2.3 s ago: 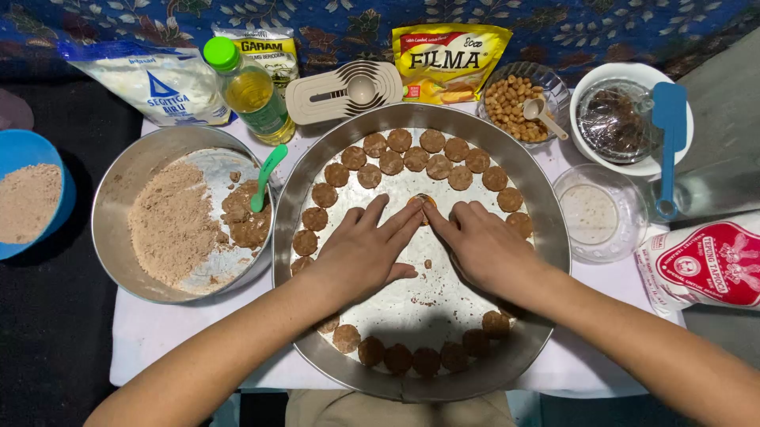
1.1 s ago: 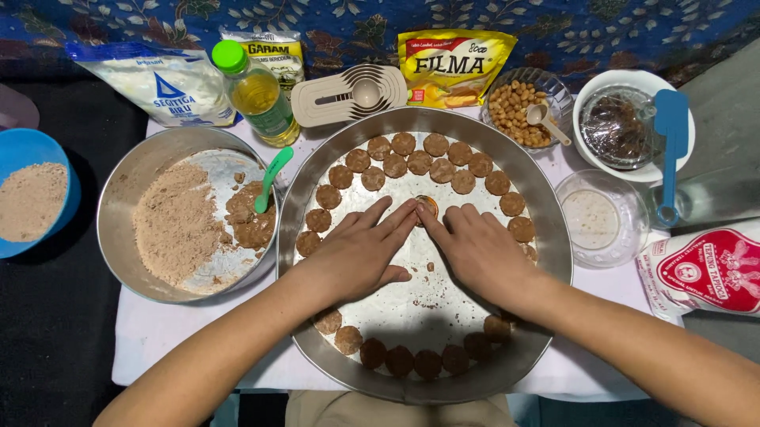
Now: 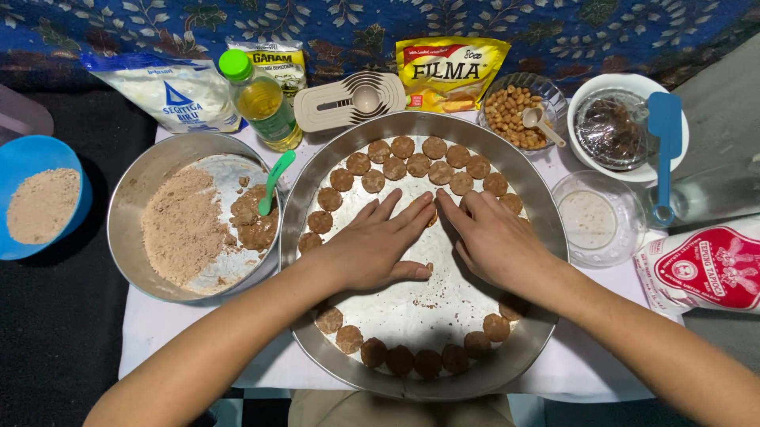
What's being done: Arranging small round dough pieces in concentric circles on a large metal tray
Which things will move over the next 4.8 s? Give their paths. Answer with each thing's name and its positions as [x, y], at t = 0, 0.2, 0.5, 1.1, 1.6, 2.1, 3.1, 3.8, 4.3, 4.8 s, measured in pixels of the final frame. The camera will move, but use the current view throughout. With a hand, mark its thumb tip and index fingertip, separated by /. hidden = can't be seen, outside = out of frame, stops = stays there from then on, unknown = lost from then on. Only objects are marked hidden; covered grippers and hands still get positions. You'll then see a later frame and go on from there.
left hand: [431, 274]/[431, 207] [417, 268]/[420, 209] [420, 277]/[419, 213] [420, 264]/[415, 204] [416, 279]/[417, 218] [405, 251]/[415, 207] [413, 272]/[418, 217] [412, 277]/[415, 218] [406, 251]/[410, 197] [418, 275]/[426, 217]
right hand: [462, 242]/[440, 198] [465, 236]/[439, 201] [455, 235]/[428, 206] [459, 240]/[430, 196] [455, 234]/[424, 208] [460, 235]/[431, 193] [460, 232]/[432, 199] [453, 242]/[424, 208] [457, 231]/[426, 200] [458, 235]/[433, 221]

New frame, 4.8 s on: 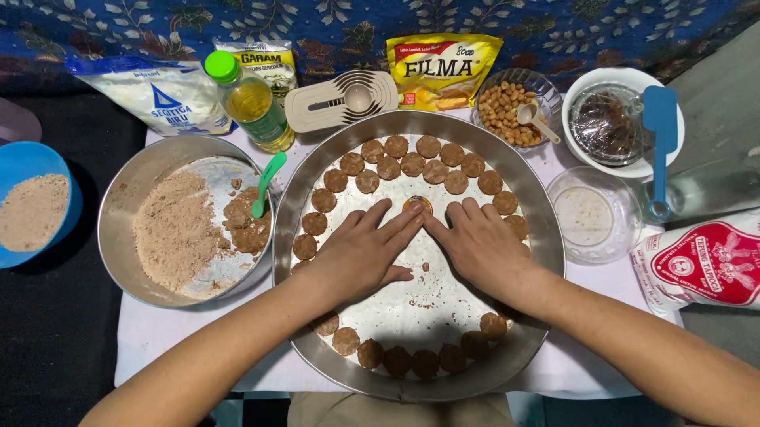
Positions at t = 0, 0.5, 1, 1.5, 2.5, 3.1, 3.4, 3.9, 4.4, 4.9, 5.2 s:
left hand: [414, 275]/[421, 217] [412, 268]/[416, 208] [412, 269]/[417, 212] [411, 271]/[416, 214] [409, 278]/[413, 218] [412, 268]/[417, 211] [413, 273]/[419, 215] [399, 245]/[411, 208] [403, 254]/[420, 214] [417, 265]/[420, 214] [404, 257]/[414, 213]
right hand: [454, 234]/[428, 221] [461, 233]/[427, 203] [458, 233]/[430, 201] [461, 235]/[430, 213] [450, 228]/[419, 195] [453, 241]/[427, 208] [456, 240]/[425, 214] [456, 249]/[429, 220] [439, 275]/[426, 262] [453, 244]/[429, 217] [457, 236]/[434, 201]

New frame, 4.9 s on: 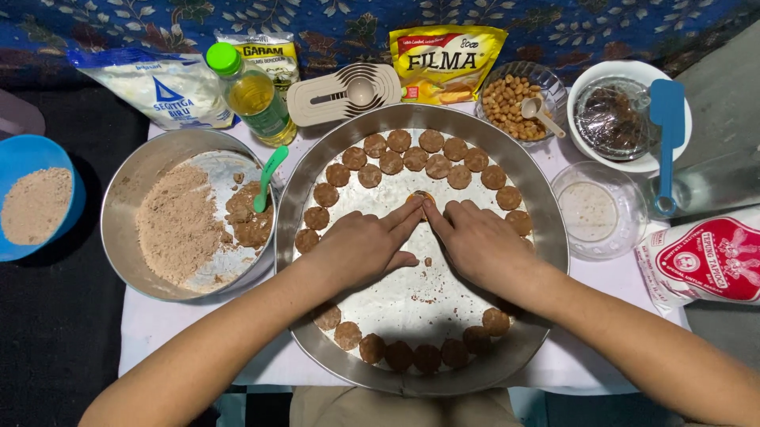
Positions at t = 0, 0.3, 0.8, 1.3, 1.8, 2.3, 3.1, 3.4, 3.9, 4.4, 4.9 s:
left hand: [418, 259]/[421, 209] [405, 252]/[415, 208] [398, 236]/[404, 204] [409, 250]/[410, 203] [411, 263]/[408, 213] [411, 266]/[407, 219] [412, 255]/[417, 207] [420, 271]/[421, 209] [420, 263]/[419, 209] [420, 267]/[420, 210] [417, 248]/[415, 193]
right hand: [455, 239]/[430, 212] [458, 231]/[435, 196] [451, 235]/[423, 207] [456, 239]/[432, 212] [448, 231]/[423, 208] [437, 219]/[414, 211] [456, 220]/[432, 192] [453, 243]/[430, 216] [459, 228]/[432, 199] [450, 242]/[425, 205] [462, 239]/[439, 205]

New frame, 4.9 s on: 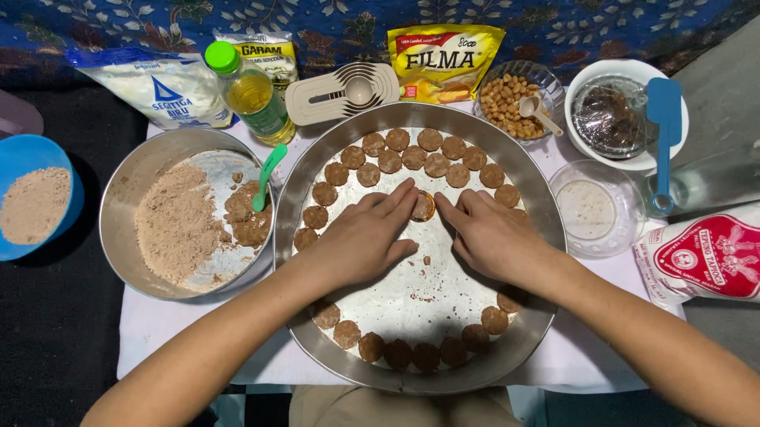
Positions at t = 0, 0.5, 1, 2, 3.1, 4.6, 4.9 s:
left hand: [417, 246]/[415, 191] [426, 263]/[423, 207] [419, 258]/[423, 203] [418, 257]/[419, 199] [399, 253]/[406, 206] [404, 265]/[409, 216] [403, 266]/[411, 214]
right hand: [462, 238]/[439, 203] [453, 249]/[432, 224] [458, 238]/[432, 220] [454, 233]/[432, 198] [458, 227]/[425, 197] [457, 218]/[419, 198] [457, 213]/[417, 192]

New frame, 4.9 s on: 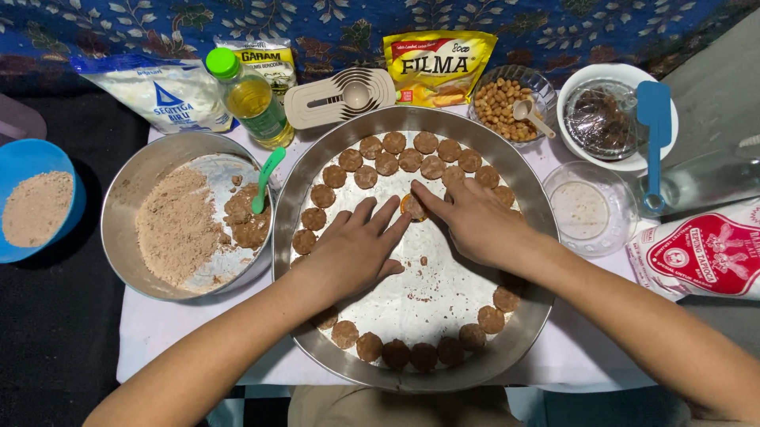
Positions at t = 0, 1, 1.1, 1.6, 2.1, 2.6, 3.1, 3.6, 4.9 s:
left hand: [400, 267]/[408, 215] [403, 269]/[405, 214] [404, 268]/[405, 212] [421, 266]/[417, 205] [427, 261]/[416, 201] [433, 268]/[425, 206] [434, 267]/[427, 206] [427, 266]/[422, 203] [408, 220]/[427, 157]
right hand: [453, 214]/[413, 194] [451, 224]/[415, 203] [454, 224]/[418, 202] [455, 234]/[427, 211] [456, 227]/[427, 196] [444, 235]/[409, 206] [443, 235]/[409, 207] [439, 228]/[403, 203] [447, 216]/[432, 182]

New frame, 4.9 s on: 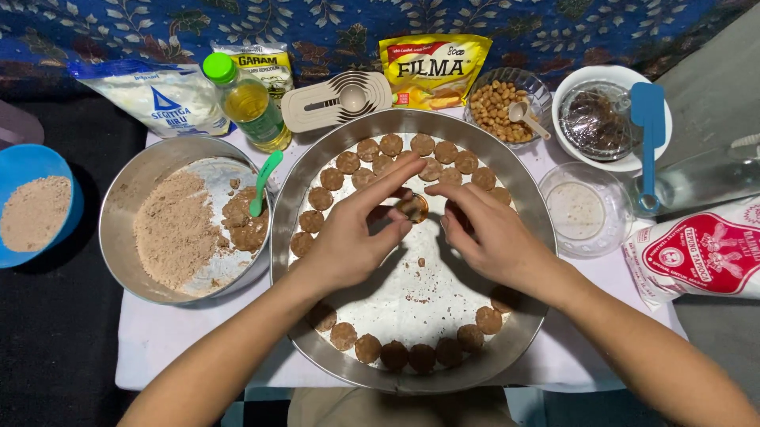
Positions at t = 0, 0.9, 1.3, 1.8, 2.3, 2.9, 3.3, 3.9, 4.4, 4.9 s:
left hand: [404, 223]/[422, 160] [401, 220]/[428, 179] [414, 226]/[434, 178] [425, 251]/[422, 185] [389, 239]/[416, 207] [381, 233]/[405, 215] [407, 268]/[409, 209] [404, 272]/[406, 216] [378, 242]/[385, 233] [181, 221]/[184, 204]
right hand: [443, 218]/[427, 185] [446, 230]/[428, 196] [446, 231]/[428, 202] [427, 250]/[417, 238] [458, 264]/[443, 260] [451, 232]/[428, 206] [445, 234]/[418, 209] [447, 226]/[415, 203] [422, 233]/[417, 231] [424, 238]/[402, 213]

